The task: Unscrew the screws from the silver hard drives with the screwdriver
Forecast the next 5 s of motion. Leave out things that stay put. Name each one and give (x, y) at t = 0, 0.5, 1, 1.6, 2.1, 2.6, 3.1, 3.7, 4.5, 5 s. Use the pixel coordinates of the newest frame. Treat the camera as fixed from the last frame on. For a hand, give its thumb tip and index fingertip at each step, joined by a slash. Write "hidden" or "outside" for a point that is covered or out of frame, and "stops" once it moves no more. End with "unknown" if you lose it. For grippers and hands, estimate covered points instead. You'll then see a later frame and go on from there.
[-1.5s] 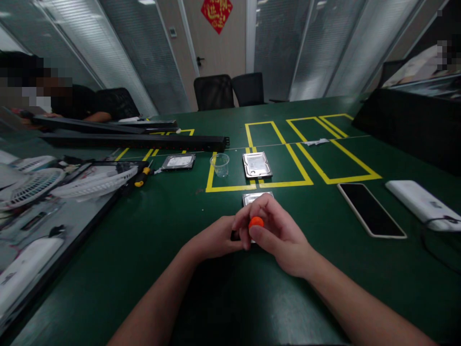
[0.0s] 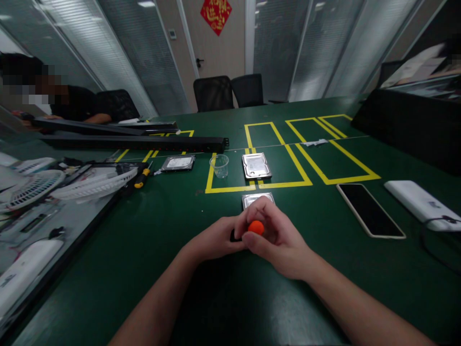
orange-handled screwdriver: (256, 229) (255, 230) (256, 229) (254, 227) (256, 226) (266, 224) (320, 193) (322, 194) (313, 199) (314, 198)
left hand: (252, 246)/(255, 236) (253, 247)/(255, 237) (252, 246)/(255, 237) (251, 248)/(254, 240) (251, 248)/(254, 237) (249, 249)/(250, 238) (201, 211)/(199, 208) (221, 209)/(221, 214) (285, 241)/(285, 245) (286, 239)/(287, 246)
right hand: (247, 240)/(248, 224) (250, 236)/(246, 228) (249, 236)/(241, 222) (257, 217)/(238, 226) (260, 216)/(244, 233) (268, 223)/(264, 220) (318, 193)/(320, 189) (310, 194)/(317, 191) (300, 199)/(308, 196) (300, 199)/(308, 196)

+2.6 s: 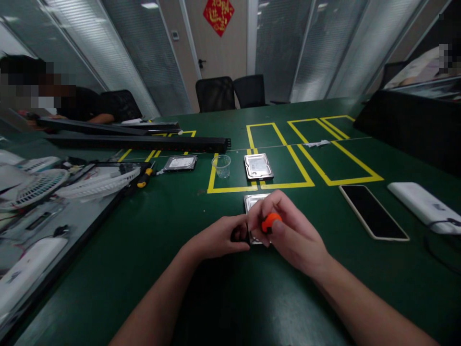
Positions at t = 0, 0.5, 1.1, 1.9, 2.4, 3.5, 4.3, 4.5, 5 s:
orange-handled screwdriver: (269, 224) (323, 193) (325, 195) (316, 199) (316, 199) (317, 199) (355, 198) (356, 201) (321, 215)
left hand: (251, 249)/(252, 238) (203, 211)/(201, 208) (223, 209)/(223, 214) (287, 241)/(287, 246) (288, 239)/(289, 247) (286, 238)/(289, 244) (267, 244)/(274, 229) (247, 249)/(257, 222) (253, 248)/(263, 224)
right hand: (271, 223)/(267, 221) (322, 193)/(323, 190) (312, 195)/(320, 192) (303, 200)/(310, 197) (303, 200)/(310, 197) (304, 200)/(312, 197) (351, 194)/(335, 195) (383, 184)/(356, 198) (332, 199)/(320, 214)

